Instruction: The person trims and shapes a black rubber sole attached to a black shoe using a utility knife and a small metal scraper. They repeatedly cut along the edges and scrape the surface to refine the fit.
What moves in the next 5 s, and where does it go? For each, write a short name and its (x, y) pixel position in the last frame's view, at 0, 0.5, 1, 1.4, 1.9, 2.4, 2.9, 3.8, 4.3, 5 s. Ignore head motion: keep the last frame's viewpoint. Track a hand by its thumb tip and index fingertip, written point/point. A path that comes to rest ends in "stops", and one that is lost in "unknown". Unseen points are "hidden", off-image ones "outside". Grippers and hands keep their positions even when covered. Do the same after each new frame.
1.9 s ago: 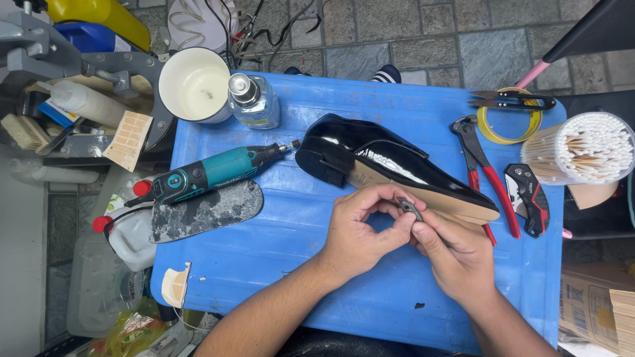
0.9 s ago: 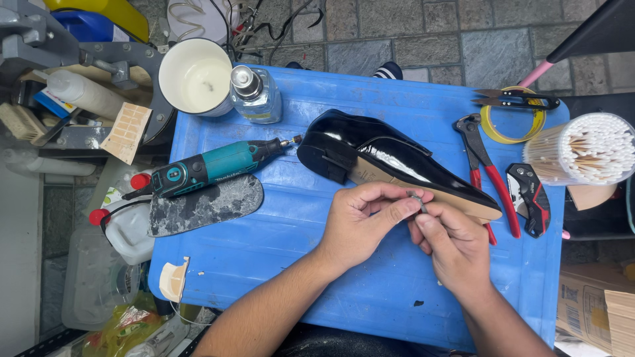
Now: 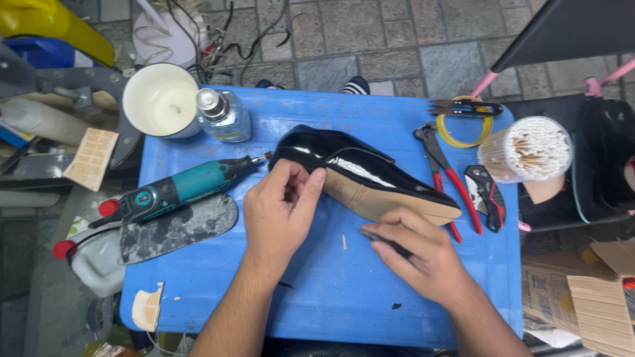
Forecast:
black patent leather shoe: (359, 175) (362, 174) (361, 174) (360, 169) (349, 165) (349, 165) (349, 165) (369, 169) (376, 169) (378, 169)
slim grey and red snap-off cutter: (389, 244) (429, 268) (421, 159) (408, 156) (408, 156) (408, 156) (408, 156) hidden hidden hidden
black and red folding utility knife: (485, 196) (485, 196) (488, 190) (490, 186) (527, 188) (424, 203) (419, 193) (412, 172) (425, 176) (416, 213)
left hand: (319, 176)/(305, 187) (322, 181)/(316, 166) (315, 177)/(315, 176) (318, 175)/(317, 174) (336, 190)/(337, 182) (419, 227)/(409, 194) (414, 216)/(407, 195) (321, 137)/(298, 120) (328, 161)/(305, 163) (328, 180)/(321, 183)
right hand: (377, 248)/(370, 230) (420, 276)/(414, 255) (408, 145)/(405, 133) (505, 180)/(515, 176) (520, 197)/(535, 176) (455, 188)/(431, 178) (433, 175)/(424, 166) (430, 180)/(426, 169) (445, 186)/(445, 164) (387, 233)/(396, 186)

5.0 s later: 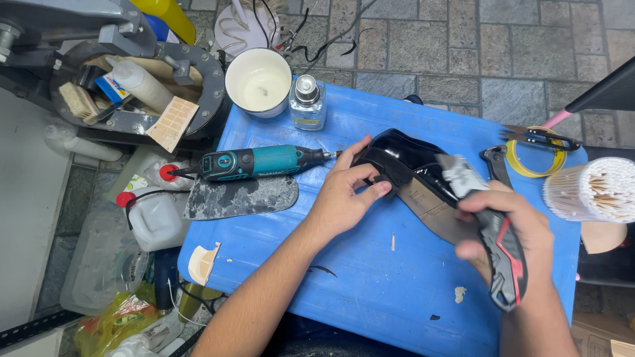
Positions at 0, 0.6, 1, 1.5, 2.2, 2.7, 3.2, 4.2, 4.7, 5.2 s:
black patent leather shoe: (429, 186) (433, 175) (435, 172) (429, 189) (435, 192) (419, 175) (430, 166) (438, 173) (439, 173) (443, 179)
black and red folding utility knife: (488, 230) (450, 222) (451, 215) (504, 199) (510, 184) (445, 192) (437, 201) (425, 199) (422, 198) (420, 187)
left hand: (387, 186)/(379, 188) (391, 185)/(385, 184) (392, 180)/(393, 190) (388, 178)/(391, 190) (383, 180)/(386, 193) (392, 167)/(394, 182) (385, 181)/(381, 182) (388, 190)/(384, 195) stops
right hand: (447, 246)/(466, 202) (432, 219)/(422, 193) (429, 215)/(418, 190) (473, 199)/(487, 172) (591, 186)/(511, 135) (435, 204)/(439, 169) (427, 213)/(420, 181) (426, 212)/(408, 184) (425, 210)/(406, 182) (432, 221)/(404, 184)

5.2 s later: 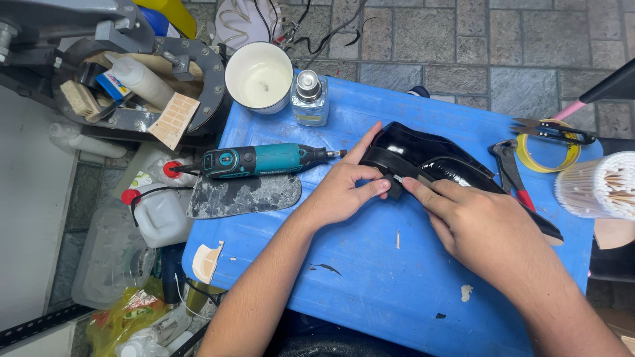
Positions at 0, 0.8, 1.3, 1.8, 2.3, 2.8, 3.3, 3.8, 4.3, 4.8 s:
black patent leather shoe: (446, 173) (449, 180) (438, 184) (435, 184) (420, 178) (409, 178) (409, 178) (384, 172) (411, 204) (410, 210)
slim grey and red snap-off cutter: hidden hidden (463, 174) (463, 174) (463, 174) (463, 174) (463, 174) (463, 174) (456, 172) (538, 174)
black and red folding utility knife: (422, 182) (410, 190) (413, 206) (418, 215) (465, 223) (451, 240) (533, 245) (555, 220) (564, 228) (564, 228)
left hand: (387, 186)/(382, 194) (388, 184)/(384, 192) (379, 186)/(378, 199) (377, 187)/(375, 201) (366, 173)/(356, 188) (438, 236)/(454, 214) (517, 256)/(558, 239) (493, 253)/(490, 211) (443, 237)/(446, 205) (356, 201)/(357, 186)
right hand: (434, 217)/(405, 179) (436, 232)/(410, 190) (437, 235)/(424, 205) (433, 229)/(436, 205) (461, 233)/(471, 208) (451, 247)/(449, 225) (586, 253)/(632, 238) (577, 226)/(588, 208) (490, 205)/(495, 183) (525, 203)/(551, 171)

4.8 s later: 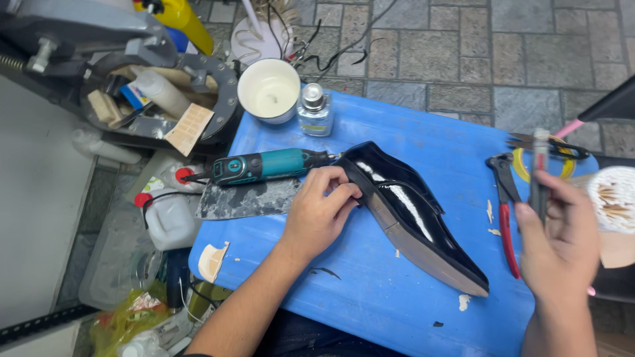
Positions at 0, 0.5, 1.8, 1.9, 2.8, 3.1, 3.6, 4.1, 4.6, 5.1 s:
black patent leather shoe: (412, 215) (416, 206) (412, 191) (409, 193) (410, 191) (407, 190) (409, 185) (408, 186) (407, 186) (409, 192)
slim grey and red snap-off cutter: (539, 180) (485, 189) (434, 212) (431, 211) (438, 222) (444, 224) (430, 217) (437, 214) (430, 214) (454, 221)
left hand: (356, 204)/(357, 189) (365, 201)/(357, 191) (369, 186)/(359, 189) (370, 186)/(360, 188) (369, 192)/(367, 186) stops
right hand: (522, 207)/(546, 175) (447, 213)/(475, 171) (398, 204)/(391, 185) (397, 203)/(390, 185) (404, 212)/(397, 200) (408, 210)/(402, 200) (393, 205)/(391, 193) (402, 201)/(400, 192) (391, 203)/(392, 194) (410, 207)/(414, 203)

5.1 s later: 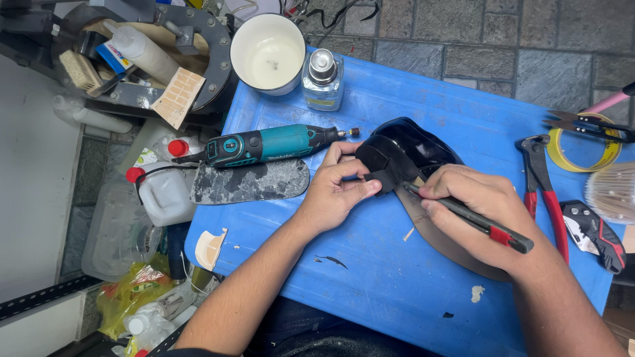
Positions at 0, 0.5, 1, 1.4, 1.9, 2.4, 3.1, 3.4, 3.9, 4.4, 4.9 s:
black patent leather shoe: (419, 180) (416, 174) (417, 184) (415, 174) (414, 177) (430, 199) (427, 197) (416, 174) (413, 166) stops
slim grey and red snap-off cutter: (468, 216) (443, 208) (470, 217) (444, 206) (454, 218) (502, 214) (475, 211) (445, 209) (427, 208) (424, 216) (432, 213)
left hand: (378, 185)/(376, 177) (378, 186)/(375, 179) (376, 186)/(371, 181) (376, 186)/(373, 179) (375, 186)/(371, 180) (394, 176)/(375, 168) (390, 170)/(385, 187) (381, 175)/(377, 189) (377, 188)/(365, 195) stops
right hand: (427, 208)/(432, 203) (409, 205)/(411, 193) (434, 211)/(434, 209) (409, 201)/(410, 191) (419, 213)/(424, 206) (475, 191)/(451, 183) (447, 195)/(440, 180) (410, 199)/(410, 183) (395, 206)/(394, 188) (393, 209)/(401, 202) (398, 208)/(401, 197)

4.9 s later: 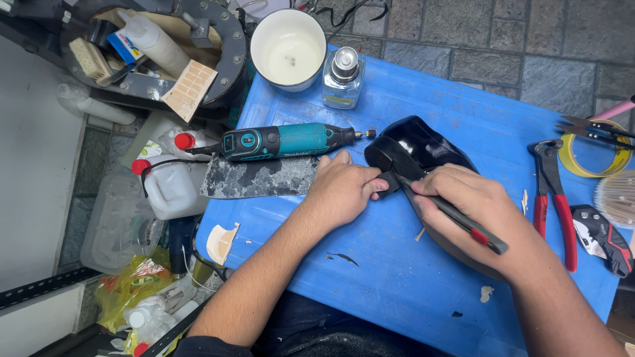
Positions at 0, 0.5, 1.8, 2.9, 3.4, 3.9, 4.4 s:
black patent leather shoe: (425, 163) (424, 162) (426, 162) (434, 192) (441, 196) (458, 204) (443, 203)
slim grey and red snap-off cutter: (452, 212) (444, 213) (447, 221) (510, 216) (510, 206) (510, 215) (486, 199)
left hand: (390, 187)/(376, 192) (390, 190)/(377, 194) (388, 190)/(375, 195) (389, 186)/(379, 196) (401, 185)/(393, 180) (433, 183)/(430, 163) (440, 161)/(434, 143)
right hand: (418, 206)/(421, 196) (411, 205)/(419, 199) (414, 212)/(415, 204) (475, 192)/(480, 179) (469, 184)/(475, 169) (467, 194)/(482, 184) (439, 196)/(463, 185)

